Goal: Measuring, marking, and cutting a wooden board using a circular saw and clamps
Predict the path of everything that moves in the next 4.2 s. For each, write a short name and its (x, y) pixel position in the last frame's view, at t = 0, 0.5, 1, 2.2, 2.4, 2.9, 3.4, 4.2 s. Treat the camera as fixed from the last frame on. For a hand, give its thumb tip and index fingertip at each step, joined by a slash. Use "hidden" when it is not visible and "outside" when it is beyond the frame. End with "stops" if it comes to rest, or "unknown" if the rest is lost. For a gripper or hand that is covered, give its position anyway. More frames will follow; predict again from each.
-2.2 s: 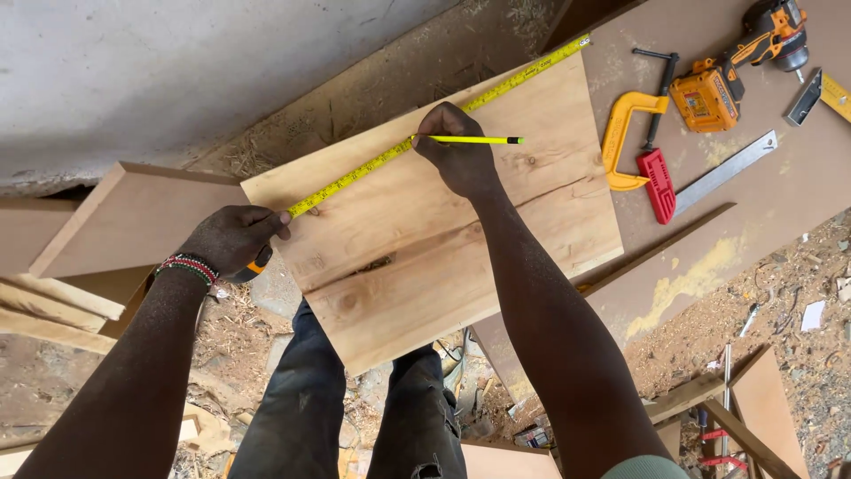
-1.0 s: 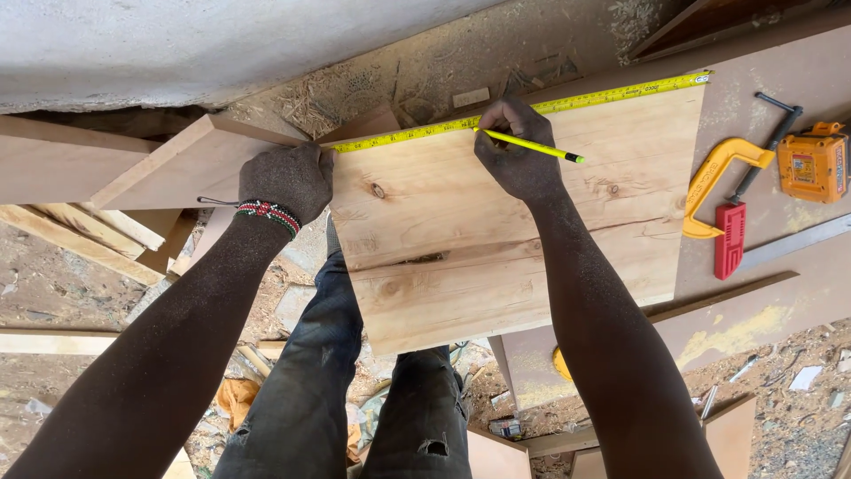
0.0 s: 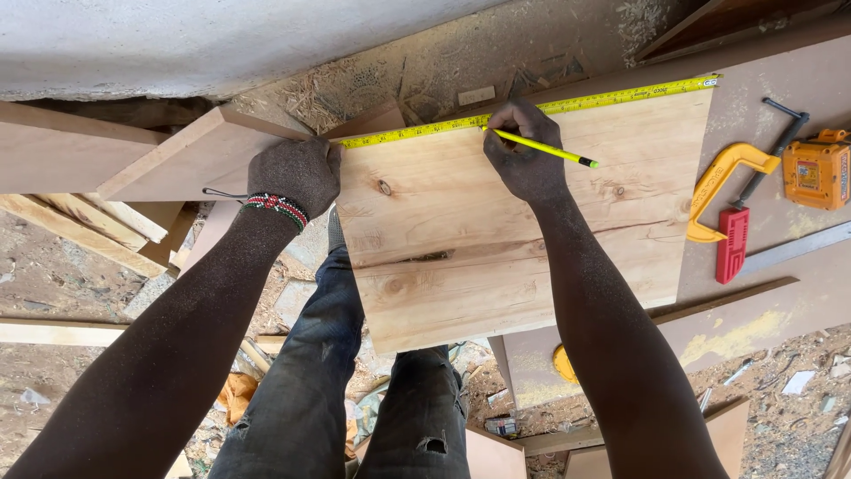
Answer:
neon yellow pencil: (541, 146) (539, 146) (547, 150) (668, 346) (669, 347) (685, 382) (704, 429) (580, 299)
black and orange tape measure: (327, 149) (326, 149) (329, 154) (698, 290) (730, 271) (707, 279) stops
sawdust-covered brown MDF strip: (729, 335) (729, 335) (729, 335) (771, 360) (774, 362) (724, 356) (757, 354) (538, 223)
left hand: (332, 151)/(324, 155) (335, 151)/(326, 152) (344, 156)/(331, 168) (711, 288)/(695, 267) (724, 265)/(718, 251) (570, 361)/(578, 357) (442, 317)/(450, 304) (483, 310)/(486, 238)
right hand: (490, 134)/(492, 128) (490, 133)/(491, 128) (498, 134)/(500, 133) (663, 322)/(700, 340) (665, 323)/(701, 341) (688, 362)/(673, 383) (723, 394)/(682, 395) (584, 265)/(593, 265)

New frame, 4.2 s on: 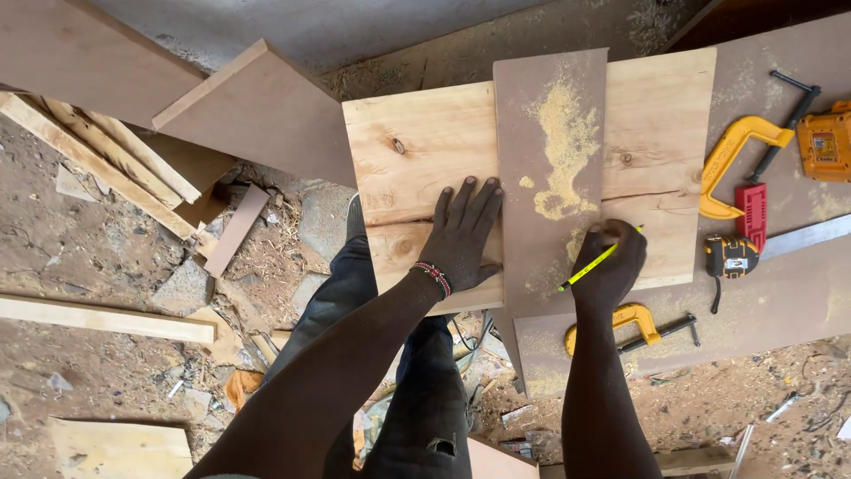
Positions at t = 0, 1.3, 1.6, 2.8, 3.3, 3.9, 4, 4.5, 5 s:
neon yellow pencil: (596, 262) (574, 247) (576, 248) (580, 246) (579, 247) (579, 248) (578, 246) (629, 282) (621, 320)
sawdust-covered brown MDF strip: (552, 180) (550, 182) (553, 182) (553, 184) (555, 181) (556, 181) (556, 180) (546, 211) (546, 211)
yellow C-clamp: (625, 319) (625, 319) (625, 319) (625, 319) (625, 319) (625, 319) (625, 319) (625, 319) (606, 326)
pale knotty wooden board: (532, 184) (532, 184) (532, 184) (532, 184) (532, 184) (532, 184) (532, 184) (532, 184) (522, 198)
left hand: (496, 272)/(500, 193) (501, 274)/(512, 200) (502, 275)/(513, 200) (504, 277)/(517, 201) (504, 277)/(516, 201) (504, 276)/(516, 200) (504, 275)/(516, 200) (498, 277)/(514, 199) (422, 264)/(361, 221)
right hand: (600, 227)/(609, 227) (548, 216)/(585, 206) (549, 219)/(586, 208) (554, 215)/(589, 207) (553, 217)/(586, 210) (554, 215)/(588, 210) (554, 216)/(587, 210) (633, 263)/(647, 267) (614, 308)/(633, 327)

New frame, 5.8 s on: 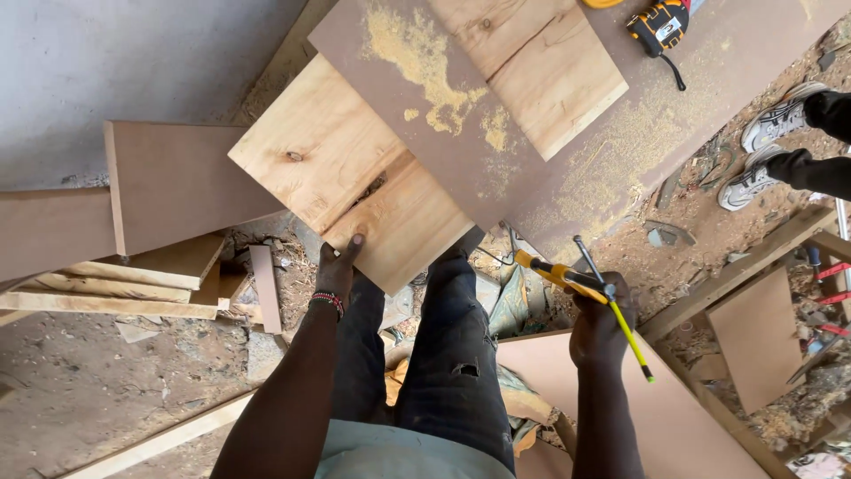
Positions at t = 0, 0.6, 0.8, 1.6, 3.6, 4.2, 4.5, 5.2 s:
neon yellow pencil: (628, 333) (538, 298) (530, 286) (527, 264) (531, 253) (525, 265) (524, 265) (616, 127)
yellow C-clamp: (561, 275) (520, 254) (517, 248) (519, 232) (491, 216) (502, 232) (497, 232) (505, 225)
pale knotty wooden board: (428, 113) (411, 120) (416, 117) (419, 128) stops
left hand: (353, 240)/(340, 248) (337, 260)/(317, 257) (336, 249)/(303, 237) (545, 283)/(536, 269) (563, 252)/(540, 221) (514, 261)/(484, 210) (475, 260)/(487, 210) (487, 234)/(497, 197)
right hand: (578, 298)/(588, 293) (530, 255)/(524, 261) (527, 246)/(518, 255) (522, 224)/(514, 233) (524, 232)/(509, 237) (505, 243)/(502, 231) (499, 234)/(497, 231) (564, 113)/(551, 111)

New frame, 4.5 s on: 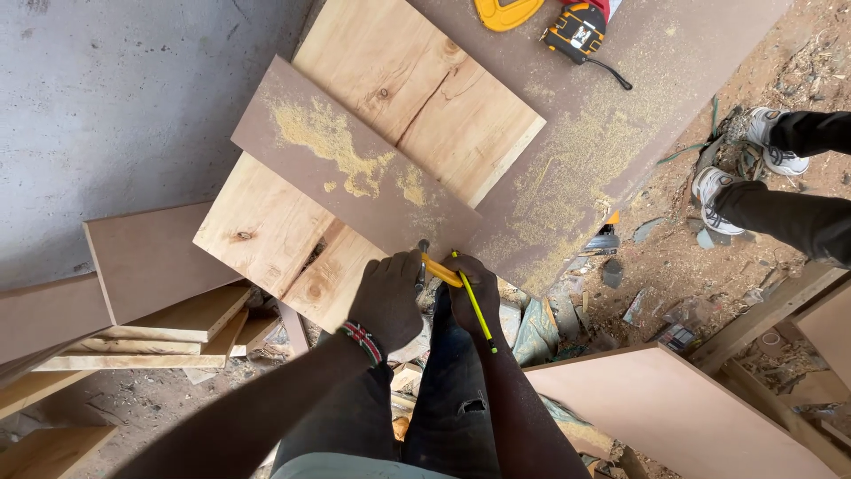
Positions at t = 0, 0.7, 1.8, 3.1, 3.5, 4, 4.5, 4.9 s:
neon yellow pencil: (475, 302) (518, 157) hidden (164, 89) (175, 122) (189, 140) (215, 133) (183, 126)
sawdust-covered brown MDF strip: (355, 165) (355, 165) (355, 165) (384, 151) (378, 163) (376, 173) (365, 177) (362, 173)
yellow C-clamp: (441, 271) (455, 267) (466, 270) stops
yellow C-clamp: (505, 13) (505, 13) (404, 2) (219, 105) (230, 119) (237, 130) (266, 123) (234, 130)
left hand: (413, 303)/(420, 252) (407, 279)/(411, 242) (291, 222)/(290, 208) (290, 141)/(251, 126) (283, 151)/(254, 138) (286, 163)/(266, 150) (275, 168)/(254, 155) (269, 158)/(232, 132)
right hand: (448, 272)/(441, 271) (470, 150)/(458, 150) outside (203, 108)/(216, 120) (217, 134)/(227, 134) (225, 144)/(239, 150) (253, 141)/(262, 145) (179, 142)/(193, 142)

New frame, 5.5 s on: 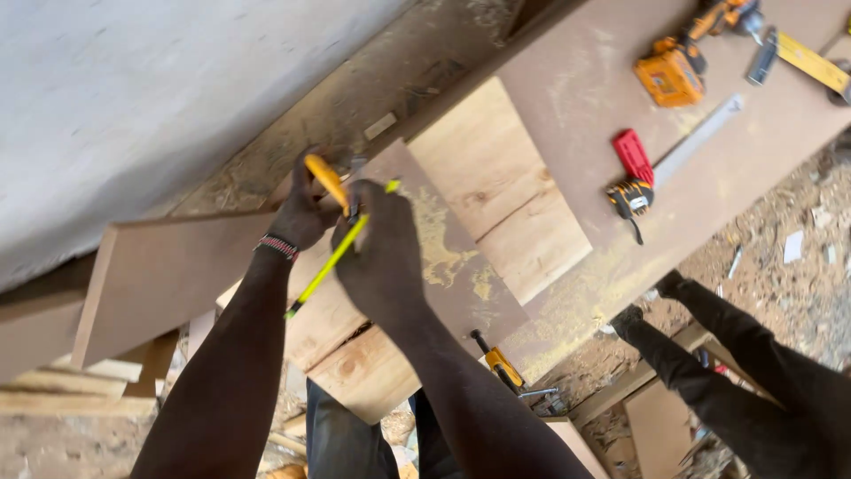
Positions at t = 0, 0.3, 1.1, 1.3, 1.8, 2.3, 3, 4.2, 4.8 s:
neon yellow pencil: (338, 253) (341, 206) (335, 249) (319, 235) (314, 214) (388, 213) (352, 262) (422, 155) (546, 200)
yellow C-clamp: (327, 182) (333, 177) (330, 179) (325, 177) hidden hidden (348, 164) (358, 178) (358, 178)
pale knotty wooden board: (415, 253) (415, 253) (415, 253) (415, 253) (415, 253) (415, 253) (415, 253) (431, 250) (449, 244)
left hand: (348, 221)/(327, 156) (328, 173)/(337, 162) (339, 203)/(336, 167) (341, 211)/(337, 184) (331, 208)/(327, 193) (360, 218)/(340, 171) (339, 214)/(330, 186) (302, 274)/(268, 247) (310, 265)/(269, 253)
right hand: (342, 231)/(349, 204) (354, 247)/(322, 230) (329, 226)/(352, 181) (324, 208)/(343, 213) (289, 221)/(288, 213) (347, 178)/(343, 198) (348, 245)/(333, 229) (414, 181)/(438, 167) (561, 173)/(559, 175)

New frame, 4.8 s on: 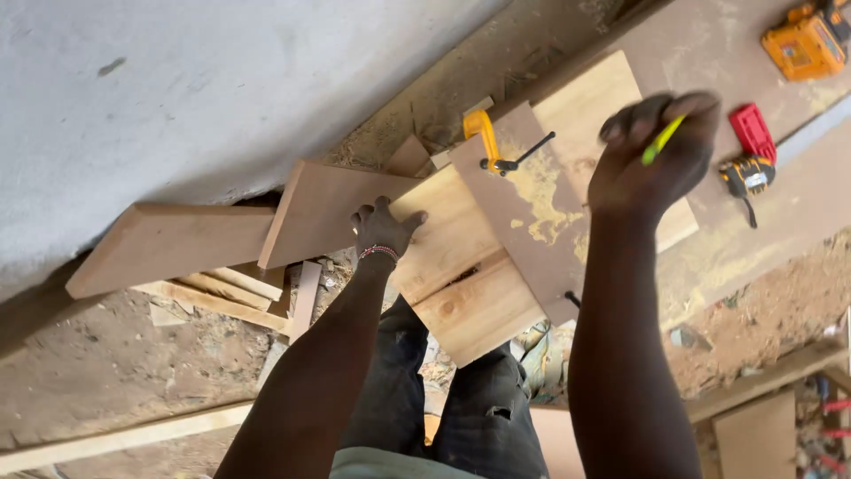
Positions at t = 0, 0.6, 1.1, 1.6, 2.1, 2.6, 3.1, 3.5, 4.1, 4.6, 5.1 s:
neon yellow pencil: (664, 138) (550, 387) (534, 436) (656, 265) (678, 208) (673, 211) (651, 200) (646, 206) (665, 201) stops
pale knotty wooden board: (543, 210) (521, 210) (530, 194) stops
orange and grey circular saw: hidden hidden (614, 305) (614, 305) (614, 305) (609, 307) (597, 453) (522, 418) (512, 379) (515, 378) (507, 373)
left hand: (423, 214)/(388, 204) (412, 229)/(376, 202) (546, 466)/(532, 428) (693, 274)/(682, 234) (698, 210)/(696, 181) (685, 213)/(688, 188) (656, 197)/(680, 184) (660, 197)/(677, 185) (673, 202)/(691, 188) stops
right hand: (682, 112)/(679, 115) (534, 405)/(508, 403) (519, 450)/(488, 456) (545, 438)/(535, 426) (639, 332)/(635, 325) (626, 305)/(620, 303) outside outside (540, 459)/(541, 438) (545, 459)/(546, 438) (533, 458)/(536, 440)

